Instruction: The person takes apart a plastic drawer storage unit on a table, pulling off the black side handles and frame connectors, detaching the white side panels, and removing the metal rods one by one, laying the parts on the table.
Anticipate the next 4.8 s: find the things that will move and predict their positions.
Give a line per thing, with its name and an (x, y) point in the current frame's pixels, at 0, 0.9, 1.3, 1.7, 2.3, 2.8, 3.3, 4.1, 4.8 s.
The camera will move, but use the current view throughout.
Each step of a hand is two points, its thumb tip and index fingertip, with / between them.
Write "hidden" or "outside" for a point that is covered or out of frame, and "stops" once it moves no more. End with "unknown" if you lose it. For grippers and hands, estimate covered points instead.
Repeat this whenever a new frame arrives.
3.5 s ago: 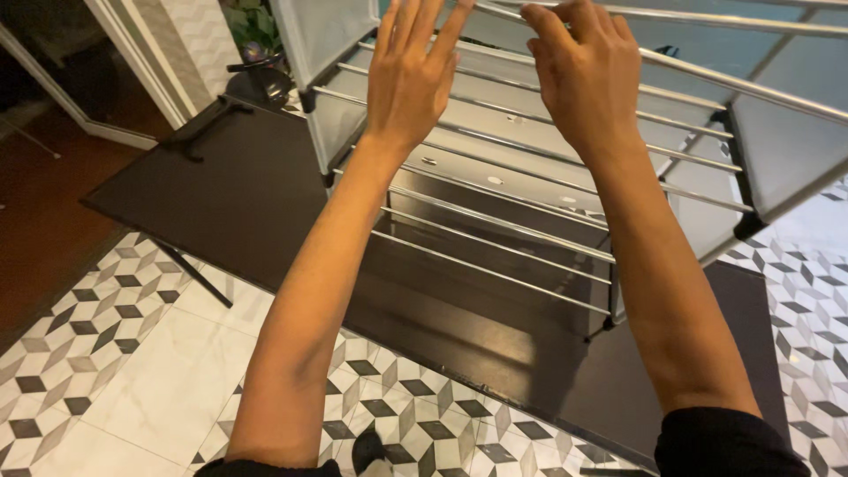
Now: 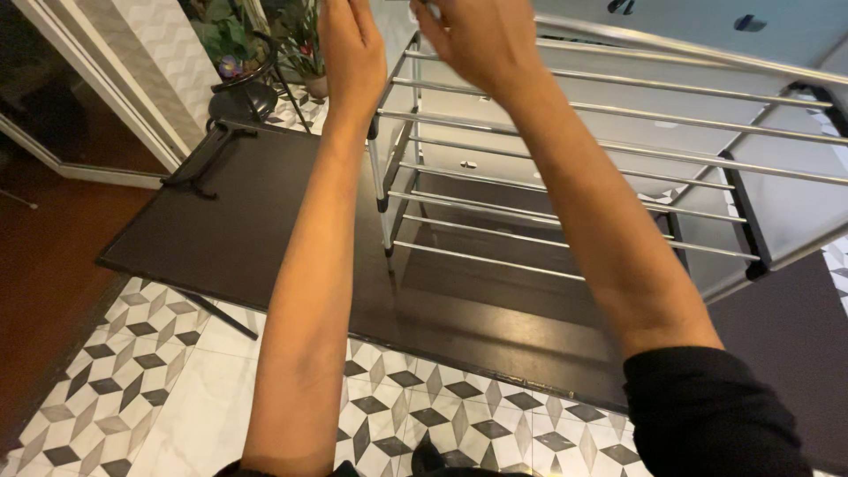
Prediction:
long silver metal rod: (656, 42) (661, 162) (650, 206) (612, 245) (603, 252) (643, 287) (638, 359) (613, 411) (626, 285)
left hand: outside (417, 140)/(417, 102) (415, 186)/(421, 167) (410, 213)/(416, 201) (412, 220)/(414, 209) (479, 267)/(481, 244) (507, 343)/(511, 332) (469, 412)/(473, 398) (482, 417)/(484, 401)

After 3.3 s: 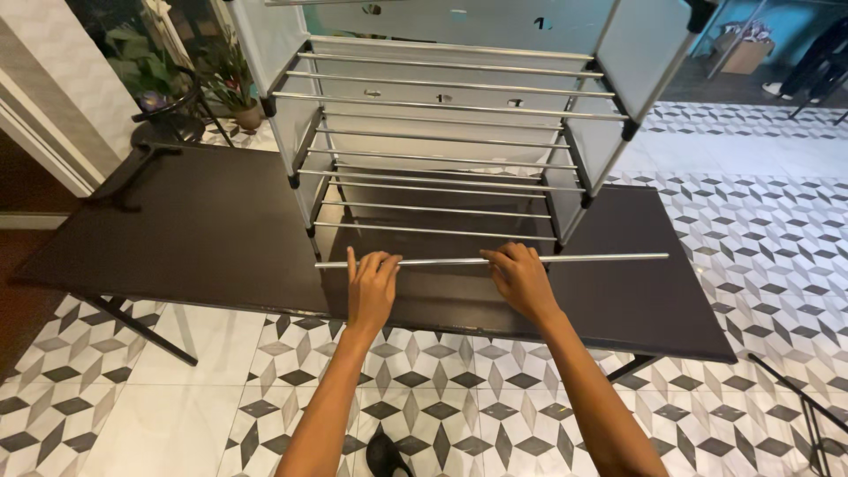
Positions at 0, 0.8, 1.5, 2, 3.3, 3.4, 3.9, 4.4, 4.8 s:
long silver metal rod: (493, 261) (472, 295) (460, 195) (381, 189) (199, 209) (197, 205) (202, 191) (195, 180) (189, 179)
left hand: (397, 268)/(399, 259) (368, 321)/(369, 308) (383, 330)/(384, 318) (343, 344)/(347, 333) (203, 323)/(201, 314) (201, 316)/(200, 309) (199, 276)/(197, 270) (182, 242)/(182, 238) (169, 235)/(169, 228)
right hand: (493, 270)/(482, 254) (498, 292)/(495, 274) (425, 257)/(421, 233) (349, 273)/(349, 247) (192, 252)/(198, 238) (191, 246)/(196, 233) (197, 227)/(206, 210) (189, 223)/(203, 208) (178, 223)/(192, 209)

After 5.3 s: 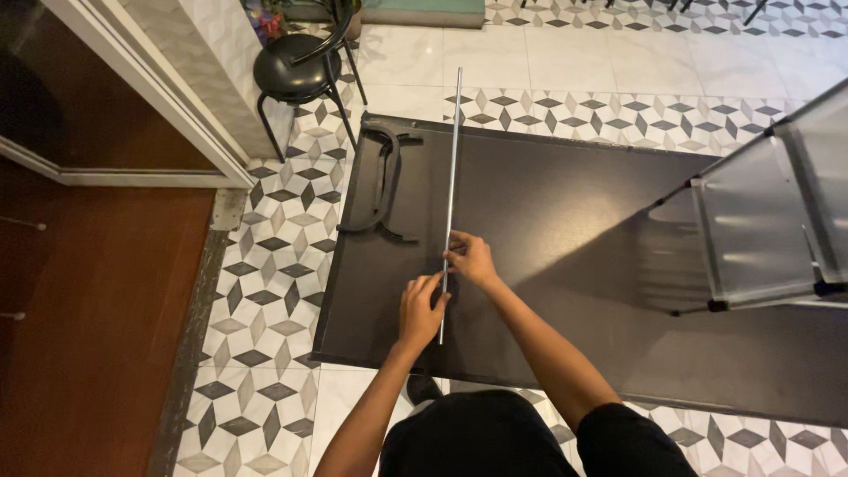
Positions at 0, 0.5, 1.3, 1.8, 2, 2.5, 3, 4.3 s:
long silver metal rod: (450, 205) (443, 208) (436, 208) (440, 207) (443, 206) (433, 204) (439, 206) (423, 188)
left hand: (449, 295)/(442, 274) (444, 292)/(440, 274) (442, 291)/(437, 275) (442, 293)/(438, 273) (444, 294)/(438, 272) (440, 290)/(432, 271) (443, 293)/(432, 270) (412, 280)/(409, 269)
right hand: (447, 254)/(450, 233) (441, 253)/(445, 234) (440, 263)/(441, 247) (447, 267)/(449, 249) (446, 264)/(449, 251) (442, 262)/(439, 251) (443, 261)/(446, 250) (420, 268)/(421, 238)

